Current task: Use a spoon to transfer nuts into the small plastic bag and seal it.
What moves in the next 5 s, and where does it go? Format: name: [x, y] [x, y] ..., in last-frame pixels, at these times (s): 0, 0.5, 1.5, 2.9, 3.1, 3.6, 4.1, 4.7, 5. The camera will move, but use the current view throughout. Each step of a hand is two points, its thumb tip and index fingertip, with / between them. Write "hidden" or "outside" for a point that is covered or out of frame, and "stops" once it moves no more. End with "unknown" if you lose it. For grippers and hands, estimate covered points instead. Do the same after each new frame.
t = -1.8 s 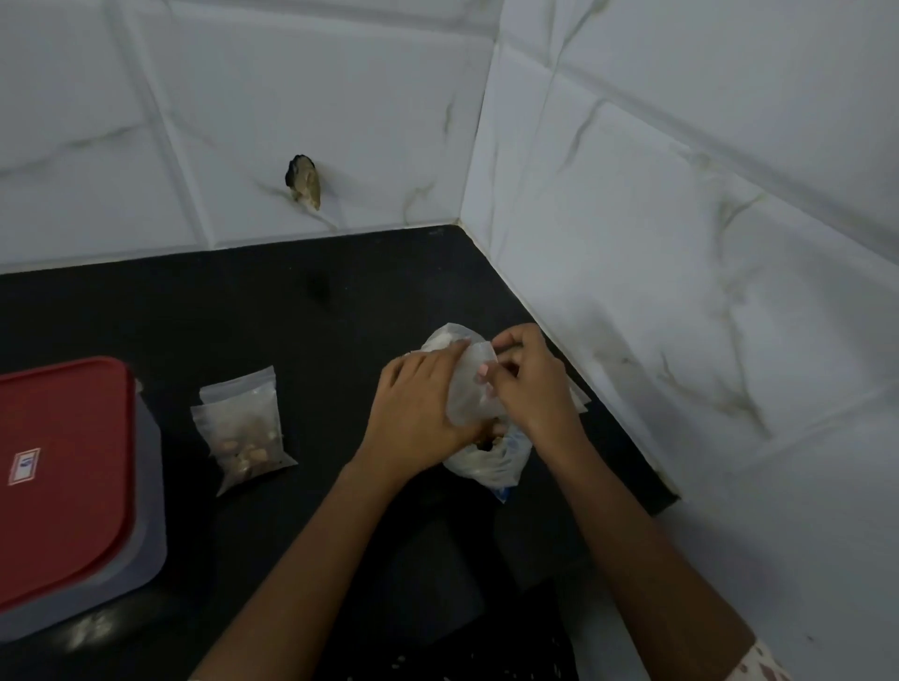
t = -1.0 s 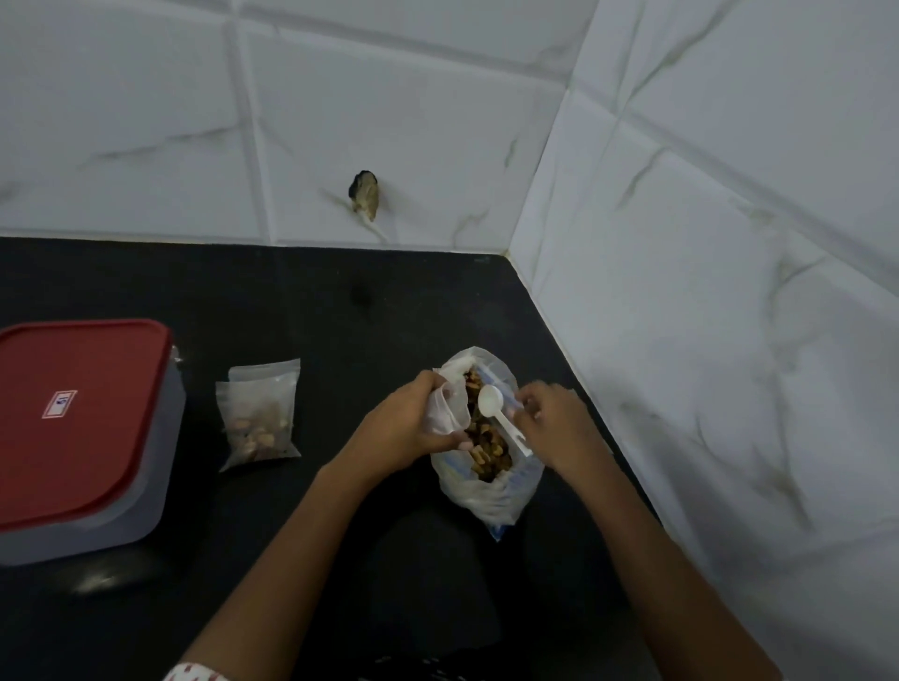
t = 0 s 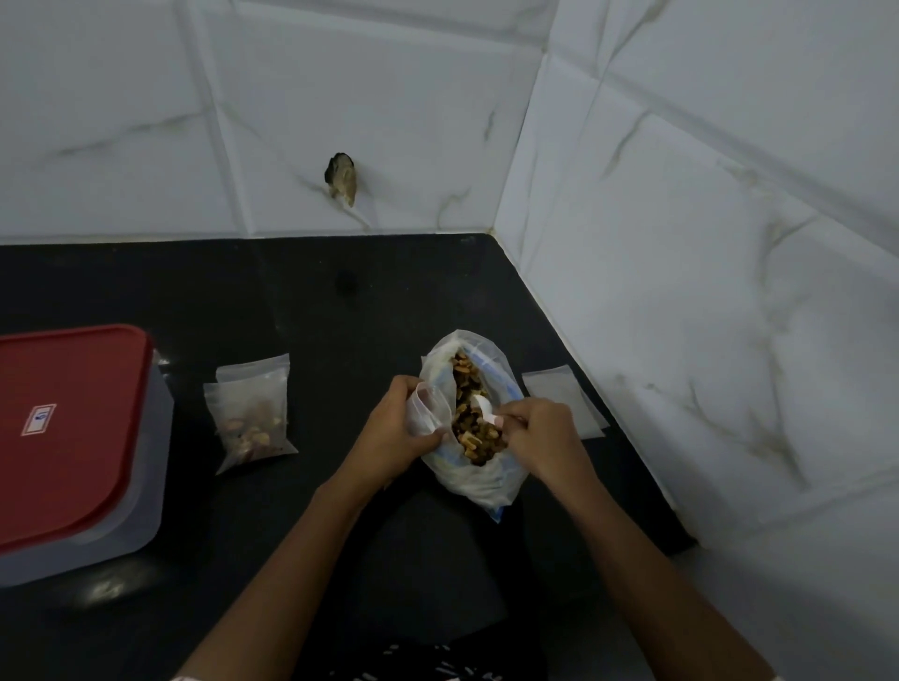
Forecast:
white plastic measuring spoon: [487, 413] [500, 410] [467, 377] [483, 398] [484, 404] [481, 407] [502, 400] [482, 370] [463, 368]
small clear zip bag: [426, 413] [433, 403] [443, 391] [423, 400] [424, 399] [425, 398] [430, 387] [455, 377] [445, 379]
left hand: [451, 428]/[434, 384] [462, 423]/[437, 373] [483, 405]/[461, 361] [441, 406]/[417, 367] [444, 406]/[421, 369] [449, 403]/[430, 366] [457, 398]/[427, 352] [485, 394]/[463, 351] [479, 387]/[451, 343]
right hand: [502, 411]/[492, 406] [525, 422]/[512, 420] [492, 380]/[478, 369] [489, 406]/[486, 384] [501, 401]/[491, 394] [493, 407]/[476, 406] [525, 415]/[511, 410] [512, 373]/[494, 359] [499, 383]/[477, 370]

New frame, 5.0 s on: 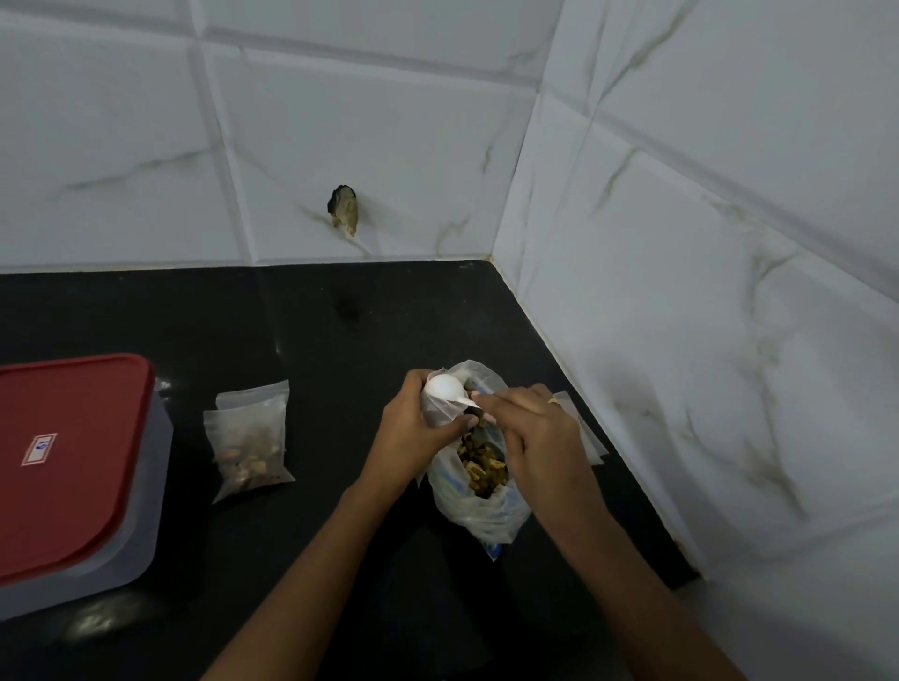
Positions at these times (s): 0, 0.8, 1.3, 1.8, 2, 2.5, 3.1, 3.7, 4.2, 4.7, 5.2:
white plastic measuring spoon: [459, 397] [476, 426] [486, 433] [510, 416] [509, 397] [463, 394] [491, 384] hidden hidden hidden hidden
small clear zip bag: [442, 407] [419, 424] [417, 426] [436, 407] [451, 406] [444, 406] [444, 403] [438, 398] [410, 424] [391, 425] [368, 437]
left hand: [476, 415]/[448, 371] [439, 431]/[410, 404] [441, 434]/[413, 403] [465, 415]/[434, 373] [477, 417]/[452, 377] [475, 413]/[448, 372] [473, 412]/[446, 369] [478, 406]/[428, 363] [404, 388]/[412, 391] [386, 389]/[391, 393] [348, 400]/[351, 410]
right hand: [495, 412]/[474, 399] [482, 428]/[475, 419] [503, 445]/[489, 438] [535, 436]/[520, 427] [538, 416]/[523, 402] [502, 417]/[480, 398] [517, 402]/[503, 382] [445, 415]/[458, 396] [453, 402]/[465, 374] [410, 394]/[425, 362] [376, 401]/[378, 399]

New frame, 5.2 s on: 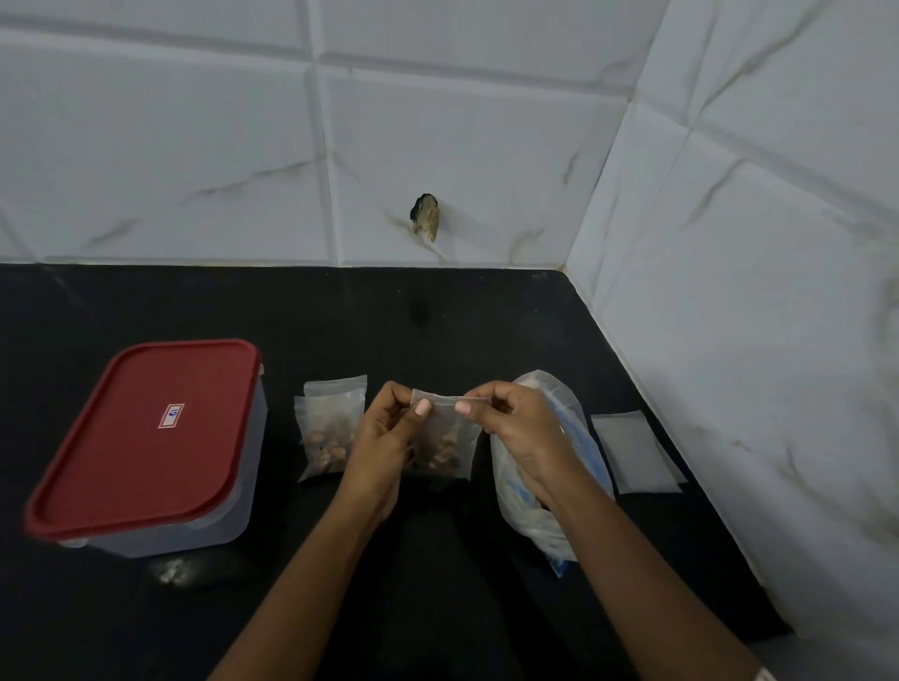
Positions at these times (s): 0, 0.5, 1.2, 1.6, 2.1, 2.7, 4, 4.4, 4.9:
small clear zip bag: [444, 435] [423, 450] [370, 465] [344, 450] [342, 443] [348, 442] [344, 453] stops
left hand: [427, 398]/[430, 408] [400, 409]/[407, 423] [345, 451]/[358, 444] [314, 442]/[303, 425] [318, 425]/[297, 400] [319, 407]/[320, 388] [636, 433]/[621, 390] [645, 462]/[600, 406] [622, 458]/[605, 429]
right hand: [453, 402]/[455, 400] [431, 422]/[433, 418] [382, 428]/[389, 419] [363, 429]/[357, 426] [369, 418]/[371, 395] [368, 416]/[361, 398] [656, 397]/[653, 371] [636, 470]/[655, 441] [645, 475]/[670, 450]

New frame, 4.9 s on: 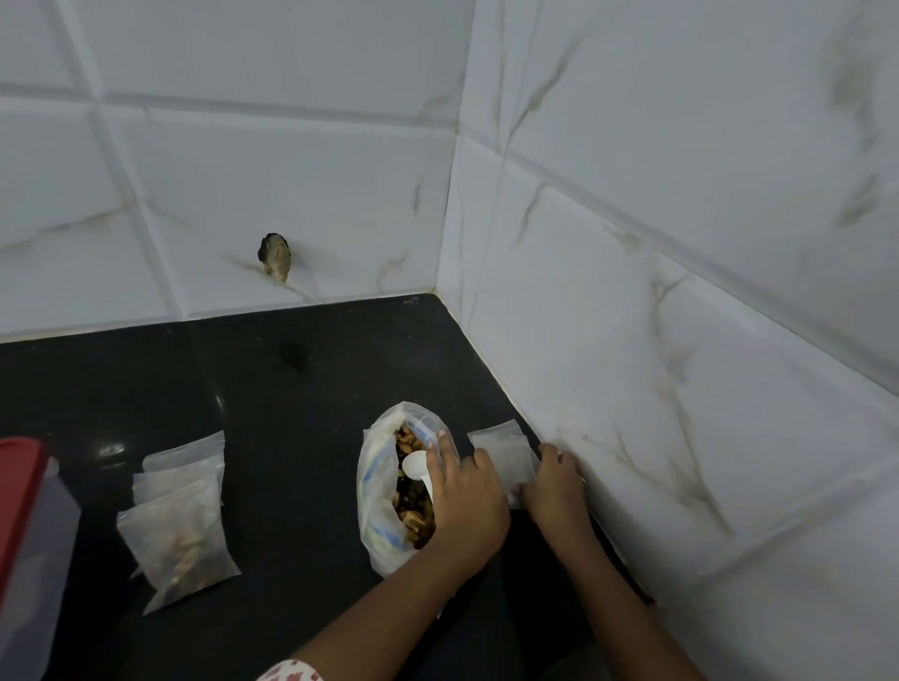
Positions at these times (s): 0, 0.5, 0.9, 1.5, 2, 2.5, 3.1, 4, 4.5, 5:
white plastic measuring spoon: [424, 476] [424, 476] [424, 476] [424, 476] [424, 476] [424, 476] [424, 476] [419, 484] [415, 489] [426, 494]
small clear zip bag: [504, 458] [509, 455] [466, 435] [406, 454] [407, 457] [400, 459] [392, 464] [364, 510] [369, 506] [367, 499]
left hand: [490, 474]/[474, 448] [488, 467]/[477, 433] [449, 416]/[450, 408] [385, 432]/[403, 409] [430, 498]/[396, 404] [422, 478]/[389, 410] [421, 486]/[405, 447] [376, 512]/[358, 484] [388, 507]/[371, 476] [393, 497]/[372, 466]
right hand: [519, 483]/[539, 454] [529, 462]/[533, 455] [482, 429]/[501, 388] [414, 428]/[421, 420] [414, 433]/[418, 434] [389, 438]/[394, 442] [375, 436]/[366, 445] [415, 503]/[422, 459] [429, 480]/[418, 469] [443, 491]/[432, 478]

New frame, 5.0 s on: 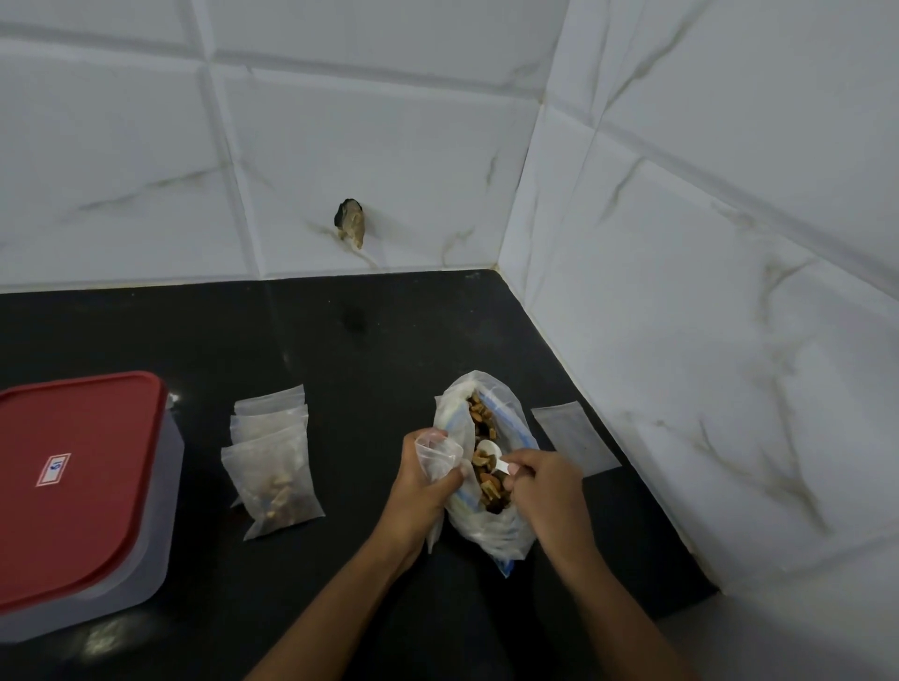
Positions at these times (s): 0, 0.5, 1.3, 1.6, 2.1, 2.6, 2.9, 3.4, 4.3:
white plastic measuring spoon: [499, 462] [514, 453] [471, 421] [476, 416] [515, 460] [501, 467] [505, 470] [524, 464] [490, 419]
small clear zip bag: [438, 462] [440, 451] [455, 431] [455, 429] [445, 454] [440, 466] [442, 470] [451, 453] [471, 429]
left hand: [469, 462]/[450, 430] [468, 460]/[442, 418] [495, 447]/[472, 405] [491, 441]/[470, 400] [467, 460]/[439, 423] [469, 466]/[435, 436] [474, 469]/[442, 440] [483, 462]/[451, 423] [507, 442]/[481, 402]
right hand: [515, 461]/[502, 448] [535, 466]/[516, 456] [491, 461]/[478, 435] [495, 454]/[488, 428] [512, 485]/[514, 445] [504, 491]/[508, 458] [520, 473]/[503, 462] [546, 474]/[525, 465] [508, 463]/[501, 428]

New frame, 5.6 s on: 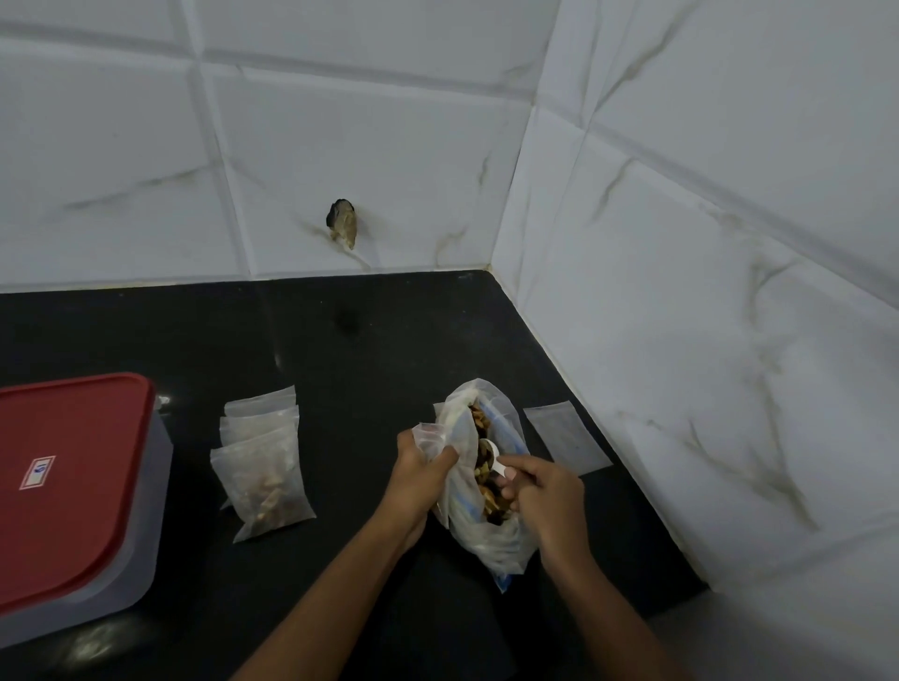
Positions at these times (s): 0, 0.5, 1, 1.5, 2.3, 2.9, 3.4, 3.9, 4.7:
white plastic measuring spoon: [496, 463] [514, 456] [506, 416] [482, 417] [500, 444] [507, 439] [514, 434] stops
small clear zip bag: [430, 448] [436, 446] [467, 431] [461, 428] [449, 459] [459, 448] [429, 477] [425, 478] [415, 483]
left hand: [459, 446]/[432, 424] [461, 442]/[429, 414] [499, 442]/[469, 402] [493, 438]/[466, 398] [472, 452]/[437, 425] [497, 444]/[450, 413] [427, 442]/[430, 441] [423, 443]/[427, 447] [398, 451]/[405, 456]
right hand: [510, 469]/[496, 454] [534, 472]/[515, 458] [533, 426]/[513, 409] [500, 460]/[494, 425] [517, 456]/[492, 437] [470, 441]/[473, 426] [459, 442]/[462, 421] [434, 446]/[437, 444] [431, 448]/[431, 449]

